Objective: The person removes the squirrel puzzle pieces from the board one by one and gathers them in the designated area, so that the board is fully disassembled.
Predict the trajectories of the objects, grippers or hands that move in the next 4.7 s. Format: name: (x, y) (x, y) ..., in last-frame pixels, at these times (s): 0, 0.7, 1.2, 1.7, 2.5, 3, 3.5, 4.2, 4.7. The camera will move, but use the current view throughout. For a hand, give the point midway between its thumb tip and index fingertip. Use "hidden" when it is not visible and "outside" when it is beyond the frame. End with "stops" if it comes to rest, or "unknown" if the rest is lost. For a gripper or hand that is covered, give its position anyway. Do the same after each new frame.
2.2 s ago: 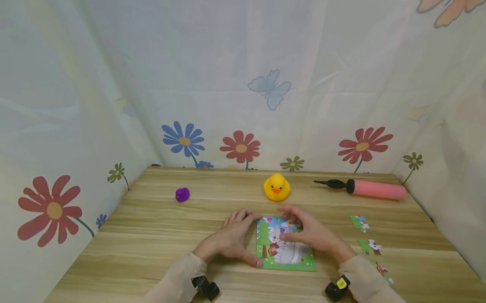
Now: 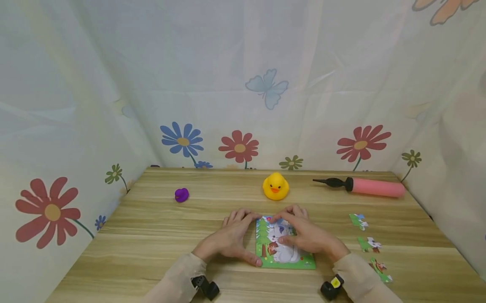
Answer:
blue sky puzzle piece with squirrel ear: (283, 226) (281, 225) (282, 224) (285, 220) (328, 192) (338, 199) (337, 214) (335, 220) (335, 219)
right hand: (270, 227) (272, 223) (273, 222) (275, 217) (319, 191) (330, 197) (327, 212) (325, 217) (325, 217)

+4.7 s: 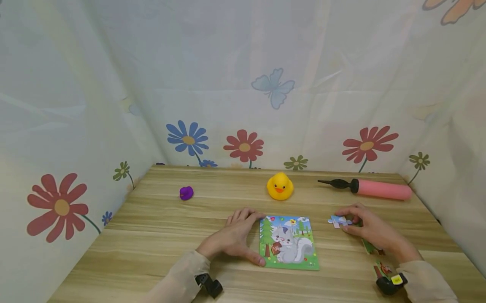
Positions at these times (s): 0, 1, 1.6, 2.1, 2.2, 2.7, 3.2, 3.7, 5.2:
right hand: (330, 218) (331, 215) (334, 199) (323, 192) (319, 192) (296, 206) (283, 224) (280, 234) (280, 236)

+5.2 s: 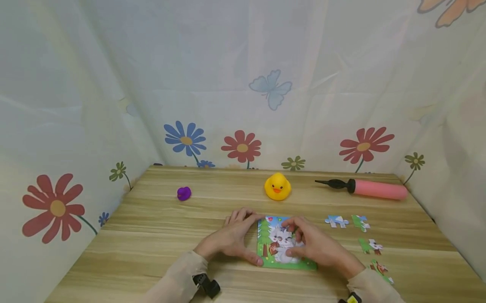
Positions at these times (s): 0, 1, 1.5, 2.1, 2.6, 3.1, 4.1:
white squirrel face puzzle piece: (285, 239) (285, 238) (292, 228) (325, 211) (340, 222) (345, 239) (344, 243)
right hand: (278, 236) (279, 233) (285, 223) (316, 206) (334, 216) (338, 232) (335, 235)

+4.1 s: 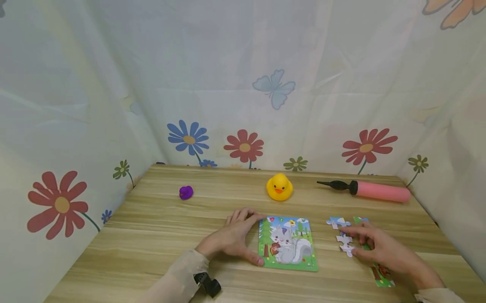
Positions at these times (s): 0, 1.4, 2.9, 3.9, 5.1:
right hand: (337, 236) (343, 219) (289, 218) (279, 244) (277, 252)

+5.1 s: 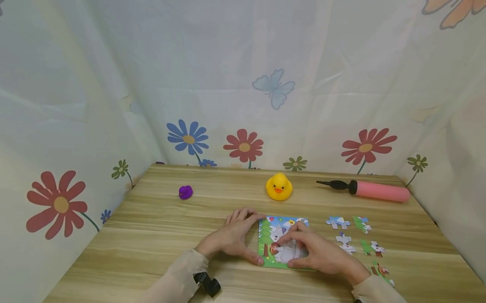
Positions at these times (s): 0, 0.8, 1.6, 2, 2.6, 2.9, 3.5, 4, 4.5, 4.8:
white squirrel body puzzle piece: (287, 253) (287, 253) (289, 250) (298, 234) (339, 219) (352, 228) (354, 259) (352, 272) stops
right hand: (276, 252) (277, 252) (278, 246) (289, 233) (327, 218) (339, 225) (343, 254) (340, 266) stops

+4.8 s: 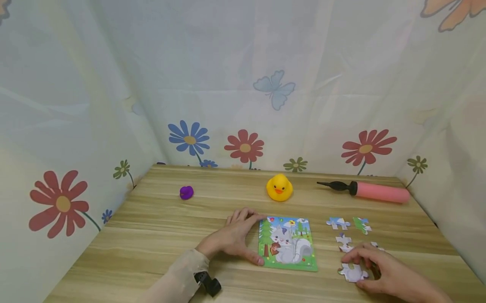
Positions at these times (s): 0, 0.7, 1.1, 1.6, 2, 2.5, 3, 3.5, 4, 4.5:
right hand: (341, 267) (342, 265) (342, 261) (342, 239) (345, 219) (327, 196) (313, 189) (305, 196) (295, 209) (291, 217)

